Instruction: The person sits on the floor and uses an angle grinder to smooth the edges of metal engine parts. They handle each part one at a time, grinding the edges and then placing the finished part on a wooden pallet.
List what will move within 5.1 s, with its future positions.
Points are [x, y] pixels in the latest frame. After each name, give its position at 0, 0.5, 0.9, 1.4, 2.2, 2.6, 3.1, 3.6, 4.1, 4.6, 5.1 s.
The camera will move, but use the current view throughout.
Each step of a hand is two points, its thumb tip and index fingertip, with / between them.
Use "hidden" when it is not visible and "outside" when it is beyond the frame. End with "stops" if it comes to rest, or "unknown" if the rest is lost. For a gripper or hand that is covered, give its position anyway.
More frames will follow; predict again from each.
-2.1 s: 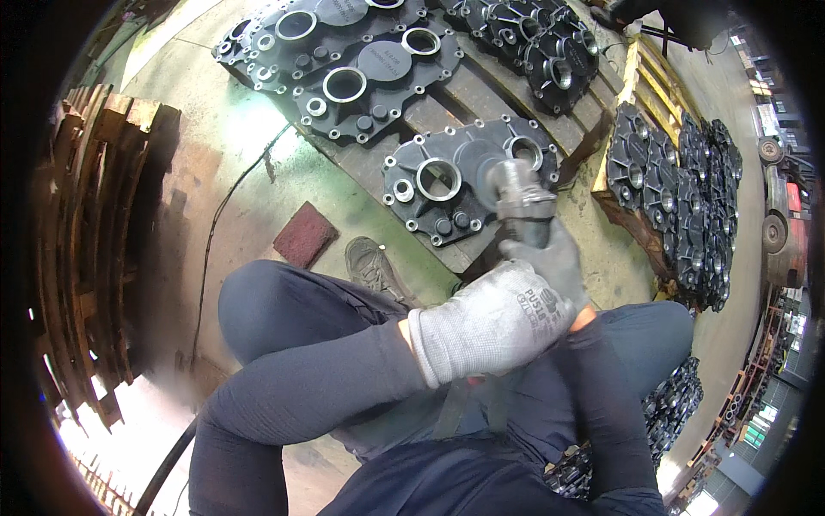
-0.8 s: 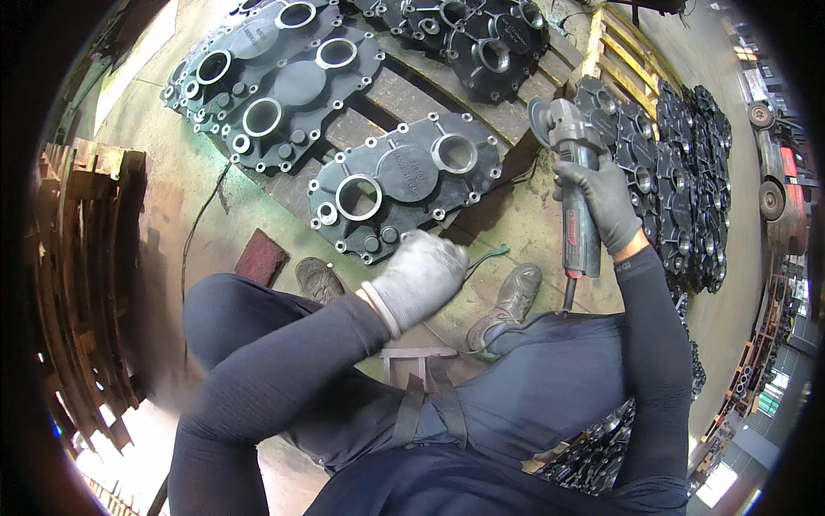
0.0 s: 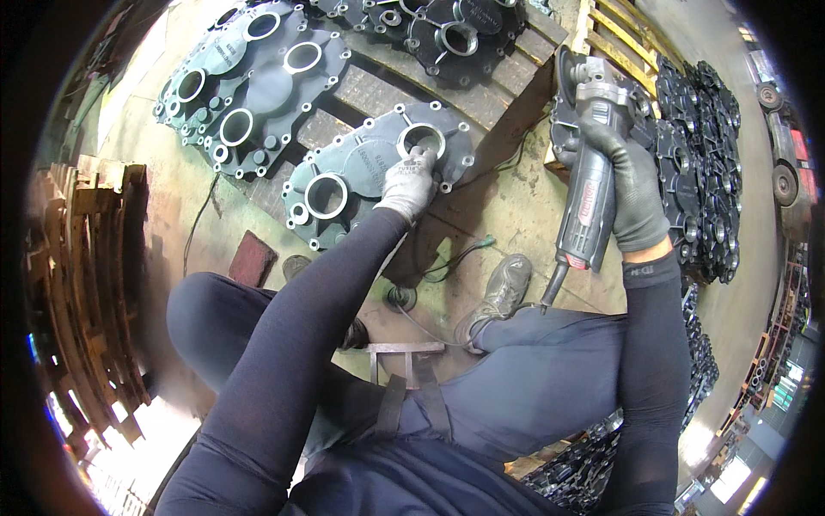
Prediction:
angle grinder: [597, 157] [593, 182] [591, 186] [530, 231] [497, 217] [494, 215] [500, 213] [527, 208] [517, 193] [589, 172] [643, 180]
left hand: [436, 177]/[431, 161] [440, 219]/[451, 187] [436, 233]/[444, 206] [428, 251]/[427, 231] [434, 325]/[427, 315] [434, 321]/[429, 312] [434, 316]/[428, 309] [436, 319]/[430, 308] [432, 317]/[425, 309] [435, 293]/[431, 289] [416, 284]/[415, 275]
right hand: [587, 125]/[580, 133] [584, 151]/[574, 158] [578, 162]/[572, 164] [510, 229]/[524, 213] [487, 236]/[509, 211] [487, 234]/[507, 206] [493, 230]/[515, 201] [508, 212]/[532, 196] [503, 207]/[527, 189] [567, 153]/[571, 147] [673, 141]/[639, 135]

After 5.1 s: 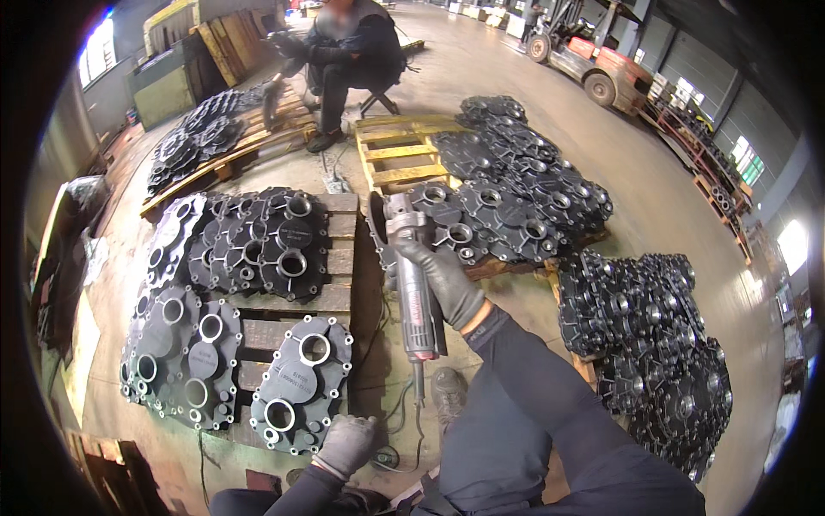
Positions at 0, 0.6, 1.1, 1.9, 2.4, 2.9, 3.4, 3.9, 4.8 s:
angle grinder: [412, 273] [407, 267] [406, 271] [402, 273] [391, 271] [397, 281] [388, 287] [384, 294] [389, 294]
left hand: [374, 434]/[371, 430] [373, 435]/[363, 429] [369, 433]/[363, 429] [372, 436]/[363, 432] [357, 436]/[353, 433] [373, 449]/[370, 449] [357, 423]/[346, 395] [366, 418]/[352, 390] [355, 437]/[340, 411]
right hand: [401, 240]/[396, 251] [396, 238]/[390, 244] [396, 241]/[390, 246] [391, 247]/[389, 248] [385, 226]/[374, 235] [372, 247]/[368, 264] [361, 252]/[361, 264] [355, 261]/[356, 278] [359, 265]/[362, 275]

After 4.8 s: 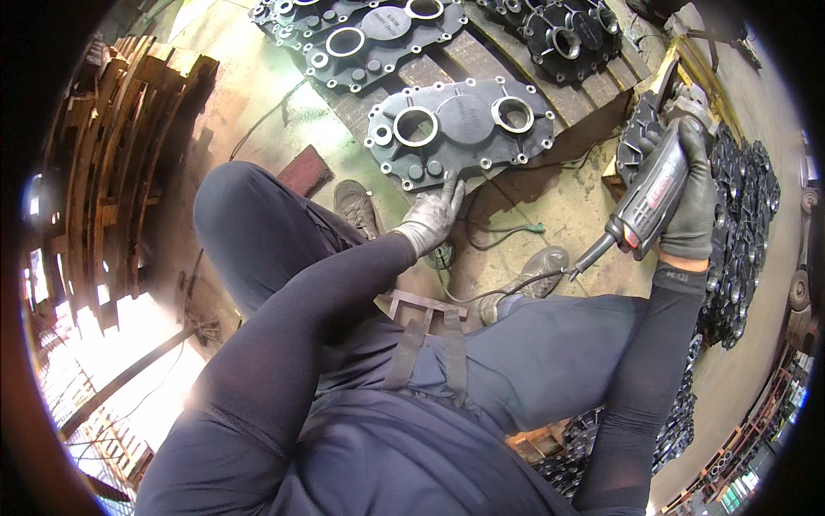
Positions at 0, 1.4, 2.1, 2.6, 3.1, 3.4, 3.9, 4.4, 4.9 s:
angle grinder: [664, 172] [630, 170] [539, 190] [526, 195] [483, 218] [465, 197] [489, 182] [494, 198] [458, 246]
left hand: [443, 212]/[459, 180] [409, 237]/[414, 210] [546, 279]/[516, 247] [535, 283]/[505, 251] [490, 320]/[464, 301] [478, 323]/[463, 300] [491, 270]/[464, 240] [499, 284]/[472, 246] [462, 334]/[460, 330]
right hand: [683, 126]/[656, 129] [638, 134]/[616, 137] [540, 165]/[528, 170] [526, 167]/[516, 179] [466, 218]/[478, 200] [451, 213]/[470, 186] [473, 178]/[480, 177] [471, 199]/[487, 181] [446, 267]/[467, 239]

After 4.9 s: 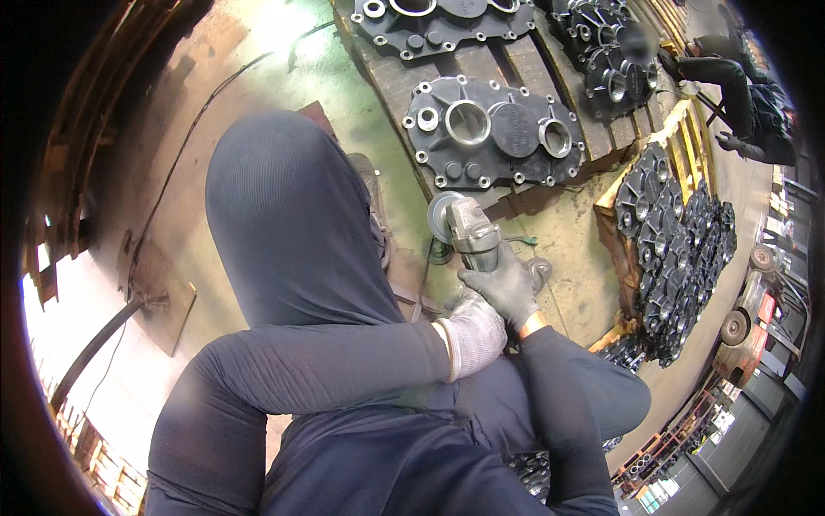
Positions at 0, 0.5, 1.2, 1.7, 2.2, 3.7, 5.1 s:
angle grinder: [481, 255] [470, 249] [466, 253] [466, 246] [471, 259] [691, 283] [682, 267]
dark metal engine cover: [500, 134] [500, 134] [500, 134] [500, 134] [500, 134] [469, 144] [489, 142]
left hand: [479, 345]/[475, 339] [478, 344]/[474, 342] [475, 350]/[479, 343] [476, 348]/[479, 341] [472, 350]/[476, 344] [499, 188]/[513, 185] [520, 129]/[524, 127]
right hand: [465, 274]/[484, 247] [455, 264]/[477, 241] [452, 271]/[474, 248] [449, 261]/[474, 237] [459, 276]/[481, 249] [713, 273]/[695, 258] [700, 252]/[673, 248]

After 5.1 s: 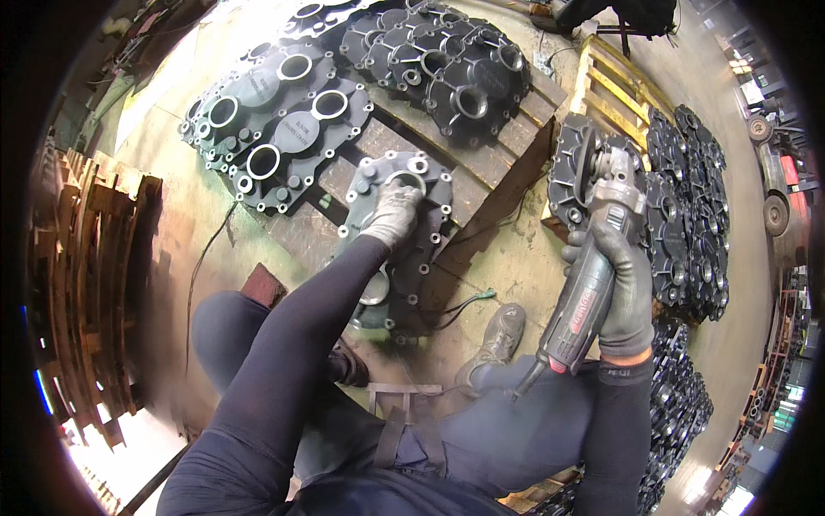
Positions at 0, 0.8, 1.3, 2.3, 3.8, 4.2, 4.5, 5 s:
angle grinder: [598, 255] [553, 258] [541, 221] [507, 206] [528, 232] [524, 213] [525, 214] [508, 217]
left hand: [414, 207]/[418, 201] [393, 279]/[405, 260] [434, 337]/[430, 322] [461, 362]/[455, 352] [472, 367]/[459, 350] [469, 369]/[459, 352] [468, 367]/[460, 354] [467, 367]/[466, 357]
right hand: [605, 224]/[582, 238] [536, 234]/[540, 233] [514, 222]/[538, 208] [510, 216]/[511, 191] [508, 227]/[510, 227] [521, 229]/[531, 207] [524, 225]/[530, 199] [486, 217]/[495, 210]

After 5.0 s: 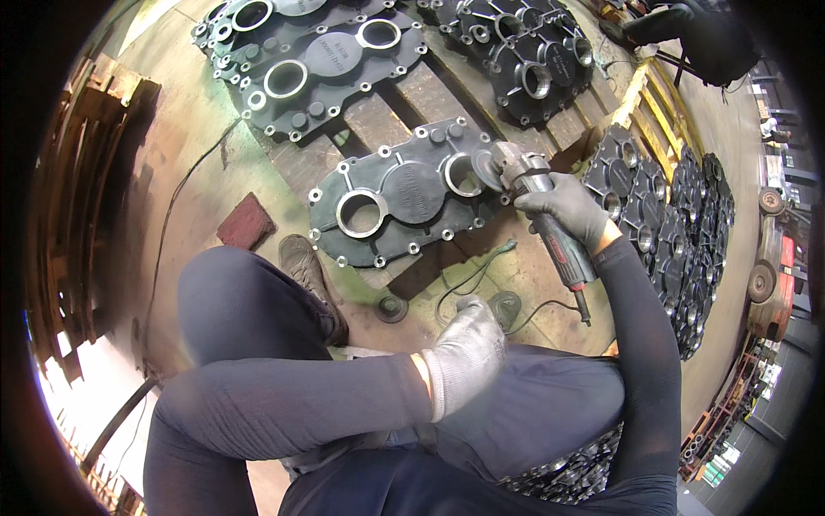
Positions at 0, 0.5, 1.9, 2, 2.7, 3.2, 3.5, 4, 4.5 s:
angle grinder: [544, 210] [505, 189] [539, 219] [527, 227] [492, 256] [458, 237] [416, 236] [402, 224] [382, 253]
left hand: [472, 359]/[471, 348] [475, 365]/[475, 354] [469, 368]/[470, 359] [461, 367]/[462, 356] [458, 375]/[460, 362] [440, 395]/[447, 376] [437, 397]/[439, 374] [438, 383]/[439, 360] [429, 384]/[435, 362]
right hand: [523, 204]/[530, 198] [488, 201]/[507, 177] [513, 201]/[520, 204] [505, 205]/[510, 209] [474, 257]/[485, 249] [430, 241]/[455, 216] [388, 234]/[407, 218] [369, 223]/[390, 210] [379, 280]/[392, 236]

